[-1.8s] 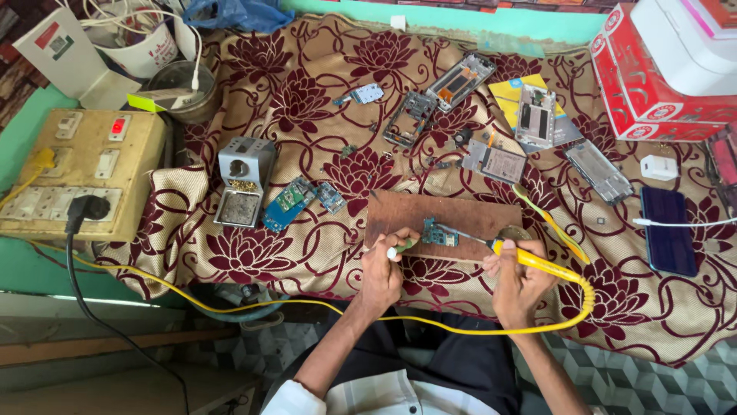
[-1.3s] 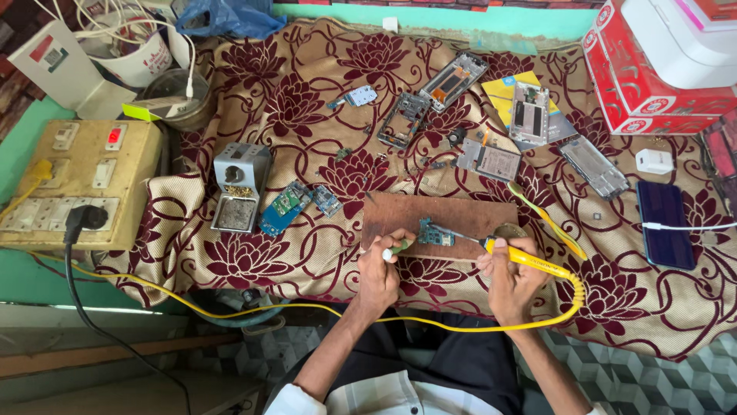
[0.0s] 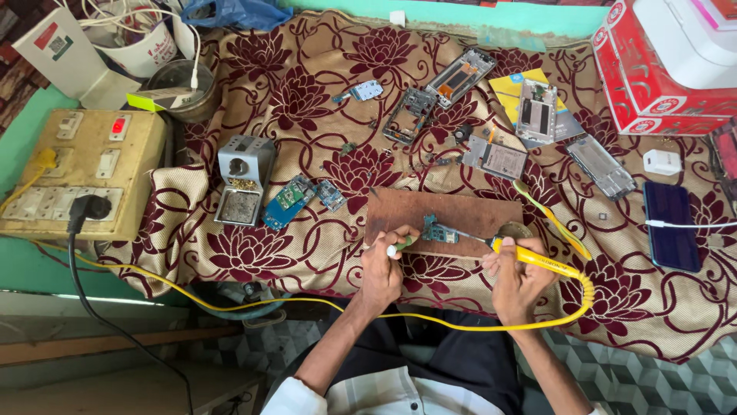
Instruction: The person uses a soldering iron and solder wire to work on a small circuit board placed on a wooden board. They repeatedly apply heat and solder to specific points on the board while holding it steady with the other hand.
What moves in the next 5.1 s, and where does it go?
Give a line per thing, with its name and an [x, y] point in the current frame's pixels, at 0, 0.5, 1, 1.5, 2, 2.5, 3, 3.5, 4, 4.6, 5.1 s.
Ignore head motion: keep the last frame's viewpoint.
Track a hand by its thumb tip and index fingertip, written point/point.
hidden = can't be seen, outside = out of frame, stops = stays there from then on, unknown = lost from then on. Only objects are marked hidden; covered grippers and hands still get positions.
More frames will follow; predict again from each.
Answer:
yellow soldering iron: [515, 250] [514, 255] [510, 243] [511, 243] [513, 243] [514, 243] [510, 243] [501, 228] [493, 221] [487, 221] [489, 217]
green and white screwdriver: [402, 244] [402, 246] [403, 245] [403, 245] [402, 246] [403, 246] [402, 246] [409, 241] [396, 224] [421, 233] [421, 233]
left hand: [390, 253]/[400, 240] [391, 256]/[402, 240] [392, 252]/[400, 241] [390, 249]/[397, 243] [388, 252]/[398, 242] [390, 252]/[400, 239] [390, 248]/[396, 237] [380, 240]/[401, 233] [371, 248]/[396, 226] [477, 353]/[478, 342] [478, 326]/[476, 319]
right hand: [505, 242]/[505, 249] [506, 244]/[506, 251] [498, 238]/[500, 245] [500, 237]/[498, 244] [504, 235]/[503, 245] [505, 234]/[504, 243] [499, 236]/[500, 244] [485, 221]/[494, 241] [477, 216]/[494, 231] [470, 216]/[487, 228] [472, 210]/[488, 226]

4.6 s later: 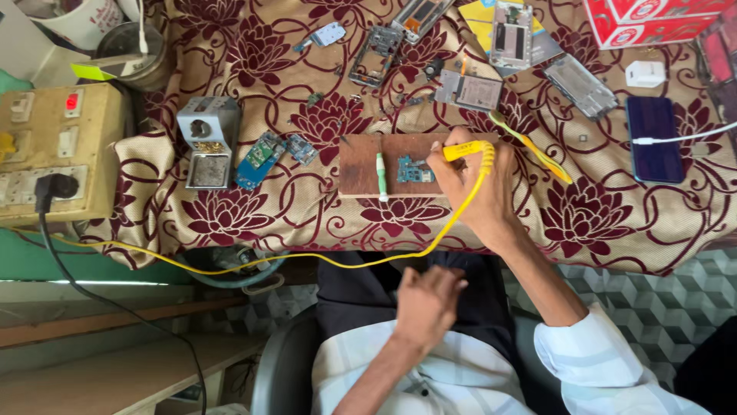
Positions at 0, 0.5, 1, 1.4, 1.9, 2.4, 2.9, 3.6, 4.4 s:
yellow soldering iron: [450, 152] [451, 147] [454, 146] [455, 146] [531, 195] [485, 244] [484, 231] [475, 248] [464, 254]
green and white screwdriver: [381, 175] [381, 175] [381, 175] [381, 175] [388, 169] [385, 174] [388, 191] [393, 164] [382, 162]
left hand: [459, 292]/[459, 281] [465, 270]/[463, 263] [407, 295]/[419, 300] [340, 201]/[326, 173] [375, 209]/[397, 180] [370, 182]/[383, 165] [370, 204]/[380, 192] [375, 174]/[388, 158] [360, 174]/[377, 158]
right hand: [431, 149]/[451, 160] [433, 143]/[452, 158] [436, 141]/[455, 158] [437, 143]/[455, 157] [524, 196]/[533, 180] [478, 243]/[482, 227] [475, 236]/[479, 216] [467, 250]/[469, 232] [462, 258]/[463, 237]

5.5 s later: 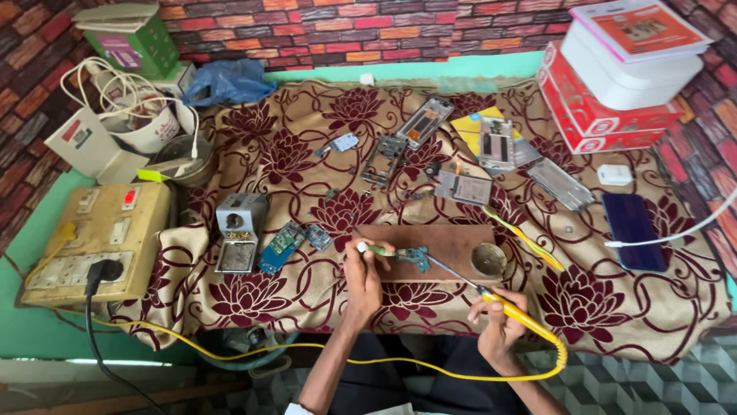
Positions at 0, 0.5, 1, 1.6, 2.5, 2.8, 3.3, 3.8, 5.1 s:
yellow soldering iron: [499, 302] [555, 304] [577, 293] [566, 293] [508, 295] [509, 295] [508, 296] [501, 294] [467, 247]
right hand: [498, 302]/[497, 291] [555, 303]/[562, 298] [574, 282]/[581, 291] [565, 291]/[568, 288] [509, 292]/[503, 287] [511, 290]/[505, 288] [509, 290]/[508, 291] [496, 288]/[502, 296] [456, 239]/[470, 257]

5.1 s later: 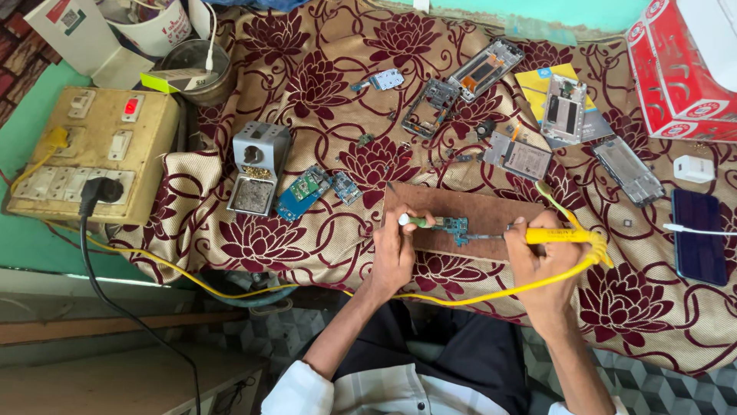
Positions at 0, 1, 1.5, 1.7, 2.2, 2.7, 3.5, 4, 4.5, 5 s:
yellow soldering iron: [530, 235] [534, 239] [531, 245] [577, 258] [557, 292] [547, 295] [542, 289] [538, 289] [534, 289] [524, 298]
right hand: [517, 223]/[532, 247] [521, 223]/[535, 254] [522, 230]/[531, 257] [580, 244]/[582, 255] [564, 289]/[546, 281] [548, 300]/[542, 283] [541, 288]/[537, 276] [538, 289]/[534, 276] [535, 285]/[529, 277] [522, 289]/[522, 290]

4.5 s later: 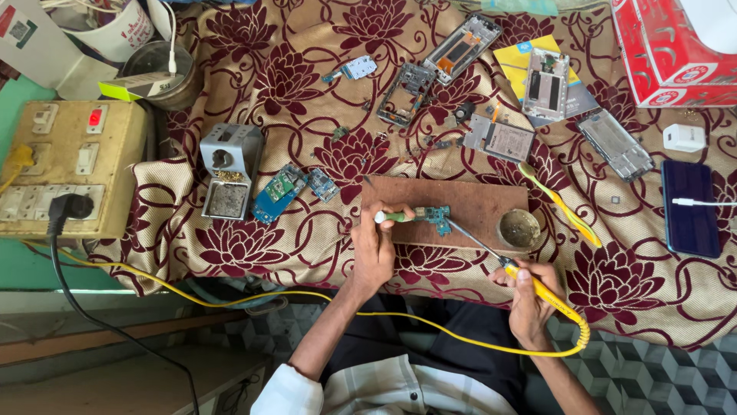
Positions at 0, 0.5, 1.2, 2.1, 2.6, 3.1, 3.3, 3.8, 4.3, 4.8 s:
yellow soldering iron: [523, 277] [511, 287] [517, 269] [510, 204] [508, 196] [518, 218] [561, 256] [537, 321] [635, 294] [611, 277]
right hand: [524, 272]/[518, 264] [508, 279]/[509, 279] [505, 261]/[514, 269] [496, 199]/[508, 213] [501, 181]/[513, 202] [515, 201]/[510, 216] [572, 241]/[560, 253] [539, 325]/[542, 302] [651, 281]/[629, 280] [617, 260]/[600, 269]

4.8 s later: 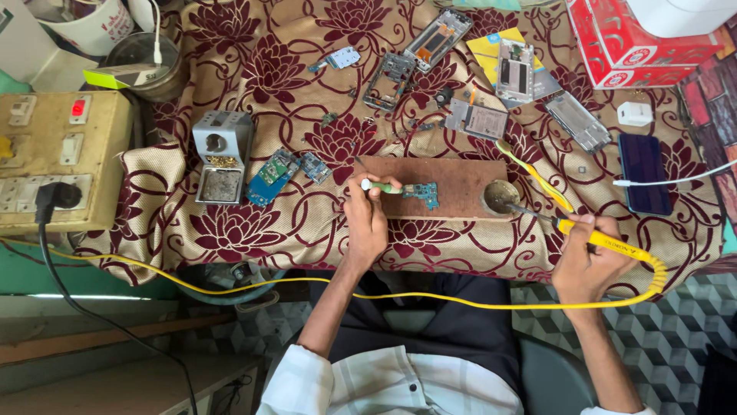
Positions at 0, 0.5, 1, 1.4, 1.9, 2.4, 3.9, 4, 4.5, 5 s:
yellow soldering iron: [582, 232] [563, 237] [509, 238] [506, 239] [503, 236] [503, 239] [504, 204] [503, 200] [495, 183] [482, 170]
right hand: [585, 215]/[572, 227] [557, 238]/[563, 223] [504, 238]/[504, 226] [506, 237]/[502, 225] [503, 236]/[498, 223] [502, 236]/[498, 224] [494, 201]/[491, 200] [494, 197]/[489, 194] [481, 191]/[479, 187] [464, 169]/[481, 182]

